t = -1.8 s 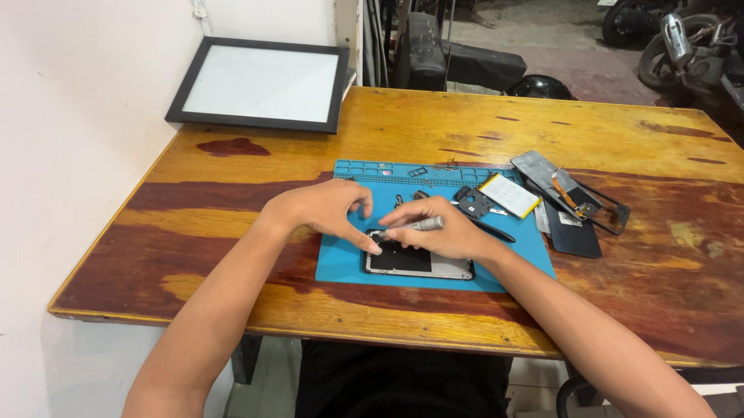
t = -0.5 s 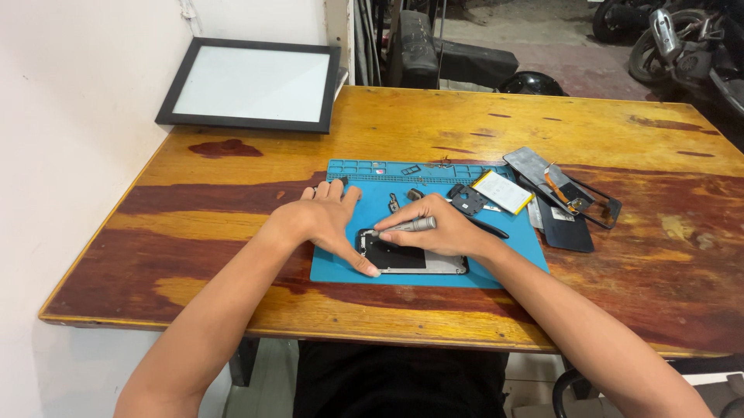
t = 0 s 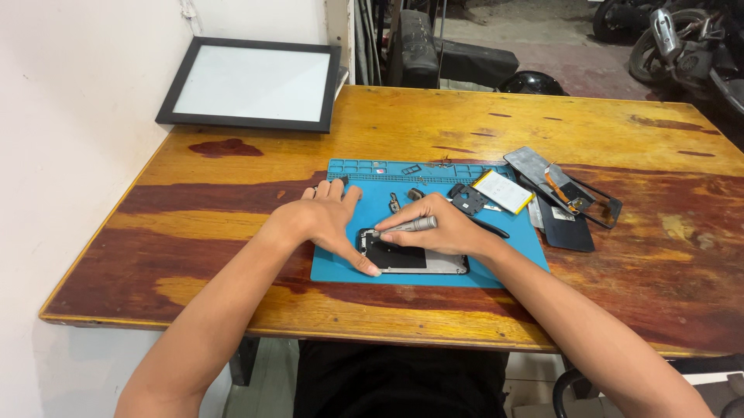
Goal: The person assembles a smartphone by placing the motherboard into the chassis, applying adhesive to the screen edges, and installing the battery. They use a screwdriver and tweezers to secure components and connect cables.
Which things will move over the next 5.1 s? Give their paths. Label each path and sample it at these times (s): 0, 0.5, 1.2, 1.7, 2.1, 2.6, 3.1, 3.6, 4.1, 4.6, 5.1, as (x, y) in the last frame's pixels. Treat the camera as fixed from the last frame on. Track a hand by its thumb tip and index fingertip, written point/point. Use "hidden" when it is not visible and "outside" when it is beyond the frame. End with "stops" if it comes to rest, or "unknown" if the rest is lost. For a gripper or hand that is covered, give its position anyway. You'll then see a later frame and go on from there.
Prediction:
silver precision screwdriver: (409, 226) (411, 226) (410, 224) (409, 224) (409, 225) (411, 222) (413, 222) (417, 221) (422, 220) (428, 217) (433, 213)
right hand: (390, 242)/(378, 229) (390, 241)/(380, 230) (389, 239)/(379, 229) (389, 239)/(379, 228) (390, 239)/(379, 226) (392, 235)/(380, 224) (394, 233)/(383, 224) (397, 232)/(384, 221) (399, 231)/(391, 224) (405, 226)/(398, 222) (411, 222)/(407, 221)

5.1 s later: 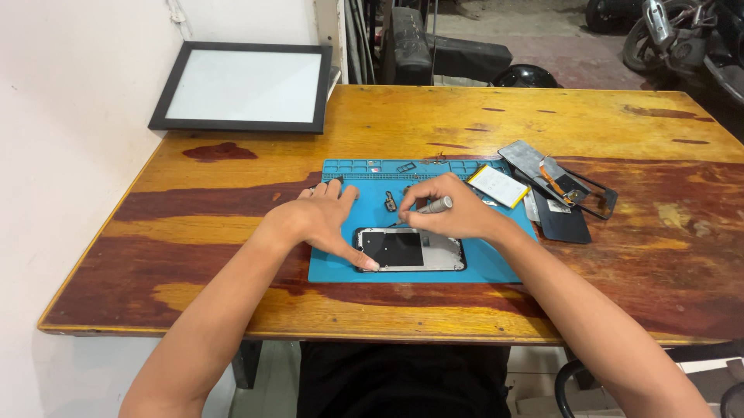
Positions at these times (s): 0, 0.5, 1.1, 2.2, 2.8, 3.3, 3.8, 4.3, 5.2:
silver precision screwdriver: (428, 210) (434, 206) (443, 203) (459, 192) (466, 188) (468, 188) (467, 188) (463, 191) (460, 195)
left hand: (366, 276)/(347, 200) (366, 276)/(348, 199) (366, 277)/(349, 199) (366, 277)/(348, 200) (366, 277)/(350, 199) (366, 277)/(350, 199) (366, 276)/(350, 199) (366, 277)/(350, 199) (375, 230)/(352, 196)
right hand: (406, 220)/(402, 220) (417, 212)/(405, 209) (425, 208)/(410, 205) (438, 196)/(423, 194) (444, 194)/(431, 191) (448, 195)/(433, 194) (447, 197)/(434, 197) (447, 202)/(437, 206) (444, 208)/(438, 215)

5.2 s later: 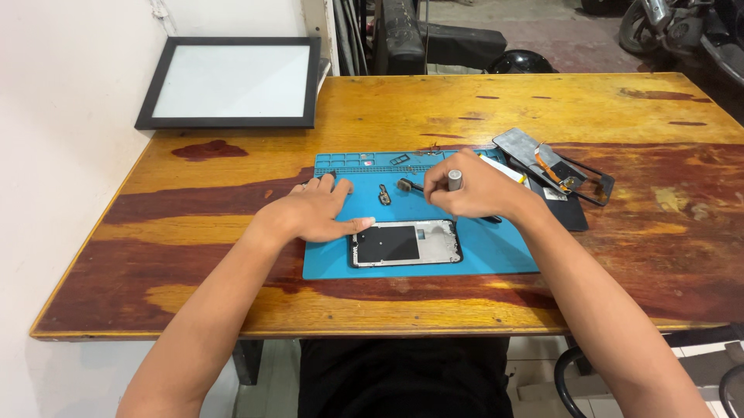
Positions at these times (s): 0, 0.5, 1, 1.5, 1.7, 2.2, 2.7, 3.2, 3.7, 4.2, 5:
silver precision screwdriver: (455, 186) (450, 190) (447, 194) (445, 199) (443, 201) (441, 205) (439, 207) (439, 207) (437, 207) (434, 207) (431, 204)
right hand: (439, 199)/(433, 207) (437, 204)/(430, 210) (432, 210)/(431, 216) (429, 218)/(429, 224) (427, 219)/(427, 226) (426, 224)/(428, 231) (426, 227)/(428, 234) (425, 229)/(427, 235) (422, 227)/(422, 234) (418, 225)/(417, 230) (417, 220)/(418, 226)

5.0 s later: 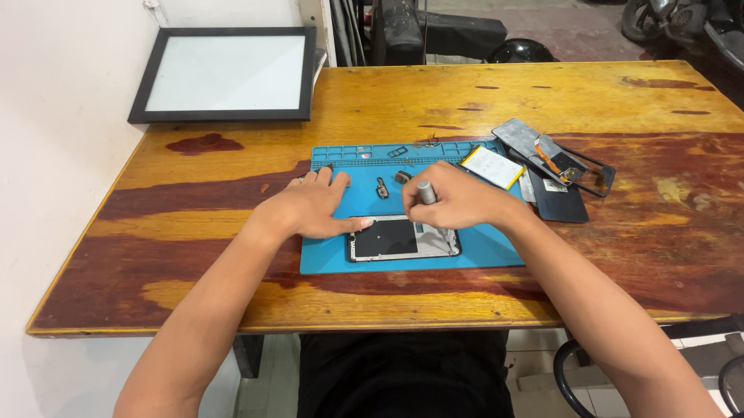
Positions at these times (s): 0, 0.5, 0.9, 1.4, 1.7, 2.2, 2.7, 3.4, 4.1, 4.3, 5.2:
silver precision screwdriver: (430, 200) (430, 202) (428, 202) (421, 202) (418, 200) (415, 199) (411, 202) (407, 209) (401, 210) (399, 210) (381, 216)
right hand: (416, 216)/(417, 222) (420, 219)/(422, 224) (417, 218)/(420, 224) (411, 213)/(412, 215) (407, 216)/(406, 217) (402, 210)/(402, 212) (398, 209)/(396, 211) (391, 203)/(388, 207) (386, 200)/(380, 201) (384, 198)/(379, 199) (362, 209)/(363, 214)

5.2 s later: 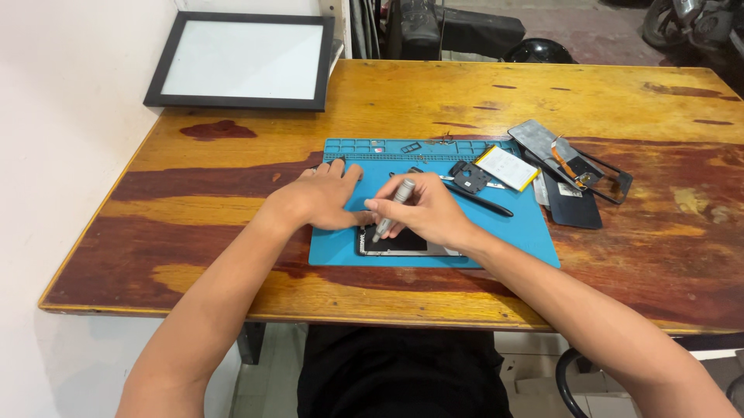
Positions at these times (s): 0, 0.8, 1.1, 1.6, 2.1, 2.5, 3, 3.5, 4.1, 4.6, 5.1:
silver precision screwdriver: (391, 211) (390, 208) (391, 207) (408, 188) (500, 120) (499, 122) (509, 152) (455, 171) (449, 170) (434, 212) (505, 125)
smartphone chassis: (413, 238) (413, 238) (414, 238) (413, 235) (413, 235) (413, 235) (414, 236) (413, 235) (404, 173) (385, 163) (420, 197)
white battery with yellow edges: (507, 168) (507, 168) (507, 168) (507, 168) (507, 168) (507, 168) (504, 168) (512, 169) (523, 170) stops
left hand: (373, 222)/(355, 175) (369, 220)/(356, 173) (371, 222)/(354, 175) (373, 200)/(356, 177) (375, 195)/(357, 179) (386, 231)/(364, 181) (385, 271)/(391, 205) (395, 268)/(397, 209) (397, 164)/(350, 104) (361, 129)/(366, 115) (395, 172)/(396, 157)
right hand: (372, 203)/(372, 208) (373, 202)/(373, 211) (375, 200)/(373, 209) (392, 173)/(391, 189) (478, 100)/(471, 125) (477, 126)/(486, 127) (495, 183)/(509, 171) (433, 194)/(437, 178) (427, 183)/(440, 178) (398, 216)/(414, 192) (480, 125)/(495, 129)

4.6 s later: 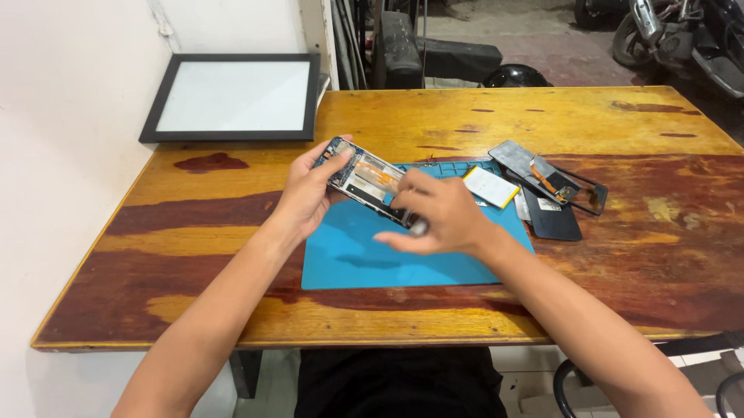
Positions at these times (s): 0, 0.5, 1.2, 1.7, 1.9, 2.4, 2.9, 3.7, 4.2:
silver precision screwdriver: (417, 226) (485, 141) (495, 154) (488, 158) (442, 178) (427, 207) stops
smartphone chassis: (372, 181) (408, 213) (402, 217) (385, 197) (379, 187) (343, 194) (346, 196) (356, 187) (360, 186)
phone screen panel with orange flex cable: (532, 173) (532, 173) (532, 173) (532, 173) (532, 173) (532, 173) (533, 168) (529, 165) (483, 155)
left hand: (347, 150)/(352, 136) (382, 189)/(383, 175) (396, 199)/(384, 179) (375, 176)/(360, 158) (366, 161)/(362, 162) (351, 148)/(355, 156) (389, 182)/(329, 145) (369, 164)/(363, 135) (363, 154)/(351, 137)
right hand: (385, 232)/(399, 208) (461, 141)/(476, 145) (479, 194)/(495, 164) (474, 175)/(483, 167) (439, 188)/(436, 171) (423, 187)/(420, 177) (507, 170)/(537, 154) (517, 138)/(522, 143) (491, 108)/(476, 115)

